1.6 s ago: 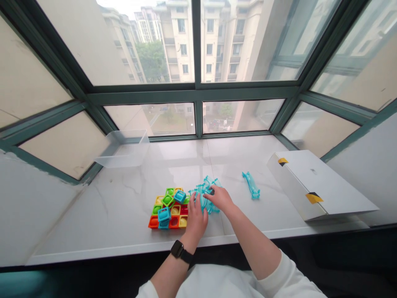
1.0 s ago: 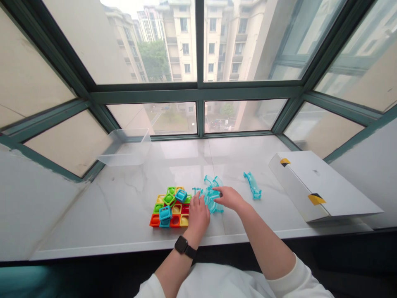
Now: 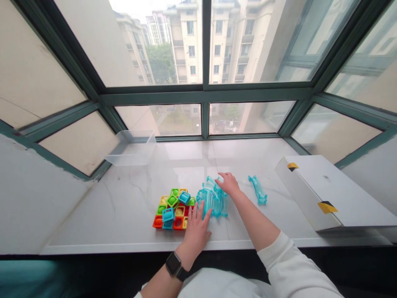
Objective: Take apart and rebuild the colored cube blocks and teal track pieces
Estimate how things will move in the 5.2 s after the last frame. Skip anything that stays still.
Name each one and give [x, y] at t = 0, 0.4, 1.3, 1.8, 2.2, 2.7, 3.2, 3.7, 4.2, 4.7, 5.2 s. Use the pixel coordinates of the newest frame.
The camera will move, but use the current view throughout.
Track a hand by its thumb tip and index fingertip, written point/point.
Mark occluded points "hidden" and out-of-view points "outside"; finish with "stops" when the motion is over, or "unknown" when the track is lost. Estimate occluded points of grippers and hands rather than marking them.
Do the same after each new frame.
wavy teal track piece: [257, 190] [257, 190] [250, 190] [221, 191] [245, 203] [228, 207] [225, 208] [224, 209] stops
left hand: [209, 229]/[211, 209] [207, 224]/[212, 208] [208, 224]/[210, 210] [206, 212]/[205, 199] [208, 210]/[206, 198] [226, 226]/[222, 202] [215, 211]/[214, 202] [214, 220]/[212, 201] [205, 222]/[209, 207] [210, 224]/[208, 208] [208, 227]/[203, 207]
right hand: [216, 180]/[218, 174] [212, 189]/[209, 188] [247, 191]/[249, 188] [224, 196]/[221, 193] [250, 211]/[245, 203] [233, 212]/[227, 204] [225, 211]/[221, 214] [227, 199]/[225, 192] [218, 194]/[216, 187] [217, 198]/[217, 192] [218, 201]/[219, 191]

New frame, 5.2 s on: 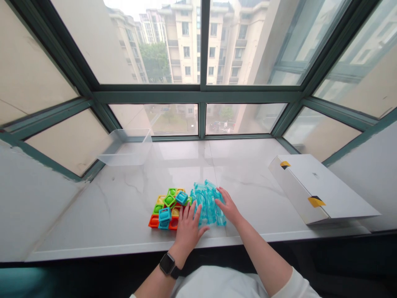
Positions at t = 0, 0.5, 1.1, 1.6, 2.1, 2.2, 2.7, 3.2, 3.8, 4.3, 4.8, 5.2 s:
cluster of colored cube blocks: [169, 209] [162, 207] stops
pile of teal track pieces: [207, 203] [202, 202] [198, 202] [199, 203] [203, 205] stops
wavy teal track piece: [221, 209] [215, 208] [212, 208] [212, 208] [217, 211] stops
left hand: [206, 224]/[201, 205] [198, 220]/[191, 202] [183, 225]/[190, 206] [183, 220]/[192, 208] [191, 222]/[197, 209] [190, 223]/[196, 208] [203, 226]/[206, 208] [204, 223]/[208, 209] [204, 227]/[207, 212] [201, 229]/[203, 215] [202, 228]/[203, 218] [198, 225]/[197, 236]
right hand: [216, 199]/[216, 189] [208, 199]/[208, 188] [200, 184]/[198, 185] [199, 187]/[200, 192] [206, 189]/[204, 190] [210, 189]/[207, 188] [221, 193]/[216, 189] [208, 185]/[205, 191] [214, 190]/[210, 189] [232, 211]/[228, 208] [229, 215]/[227, 211] [226, 218]/[224, 209]

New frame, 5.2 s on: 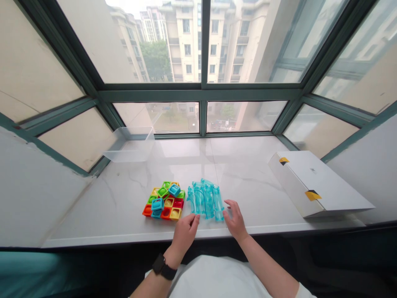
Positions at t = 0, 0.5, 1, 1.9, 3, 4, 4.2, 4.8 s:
straight teal track piece: [193, 199] [191, 201] [190, 201] [210, 204] [216, 194] [223, 203] [219, 202] [216, 188]
left hand: [199, 216]/[198, 227] [194, 212]/[189, 223] [190, 210]/[189, 217] [197, 207]/[197, 208] [213, 211]/[213, 218] [216, 217]/[215, 224] [214, 213]/[213, 220] [220, 203]/[224, 206]
right hand: [225, 210]/[224, 202] [225, 210]/[225, 202] [225, 210]/[225, 202] [231, 207]/[227, 206] [218, 213]/[213, 204] [229, 190]/[224, 200] [222, 198]/[219, 195] [223, 209]/[222, 198]

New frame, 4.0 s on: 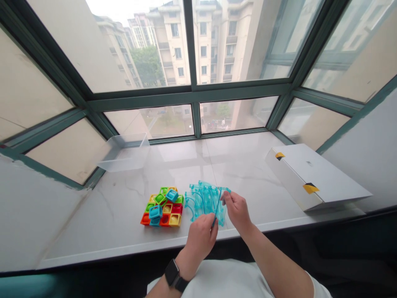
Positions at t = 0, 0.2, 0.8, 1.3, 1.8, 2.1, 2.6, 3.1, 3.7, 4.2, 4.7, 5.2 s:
straight teal track piece: [221, 205] [217, 204] [213, 190] [236, 184] [227, 185] [225, 184] stops
left hand: [215, 220]/[215, 227] [213, 216]/[213, 223] [218, 206]/[222, 208] [204, 214]/[205, 206] [196, 220]/[197, 210] stops
right hand: [226, 192]/[222, 202] [220, 200]/[217, 197] [221, 211]/[220, 200] [241, 199]/[243, 189] [229, 195]/[229, 188] [226, 195]/[226, 191] [225, 195]/[224, 191] [225, 195]/[224, 192] [225, 195]/[224, 192] [225, 195]/[224, 192] [225, 195]/[224, 192] [227, 195]/[227, 189]

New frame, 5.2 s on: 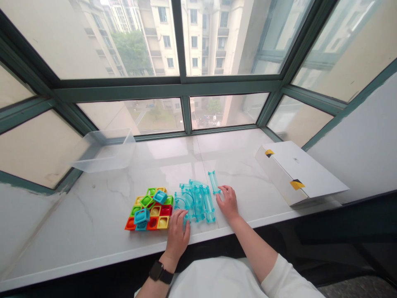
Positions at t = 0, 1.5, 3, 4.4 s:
wavy teal track piece: hidden [194, 210] [202, 205] [192, 192]
left hand: [187, 221]/[188, 212] [194, 227]/[193, 219] [196, 217]/[200, 217] [197, 203]/[200, 198]
right hand: [219, 194]/[218, 188] [196, 204]/[197, 208] [204, 198]/[201, 213] [202, 215]/[201, 201]

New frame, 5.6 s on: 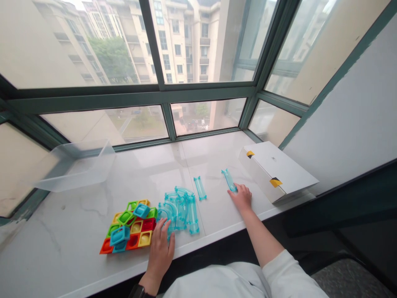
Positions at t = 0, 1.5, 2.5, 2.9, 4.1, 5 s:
left hand: [172, 233]/[171, 221] [172, 233]/[171, 221] [172, 234]/[173, 222] [172, 234]/[173, 222] [172, 235]/[173, 222] [175, 241]/[175, 223]
right hand: [230, 190]/[234, 185] [230, 191]/[234, 184] [238, 190]/[241, 186] [204, 212]/[203, 211] [191, 211]/[194, 218] [188, 213]/[196, 224]

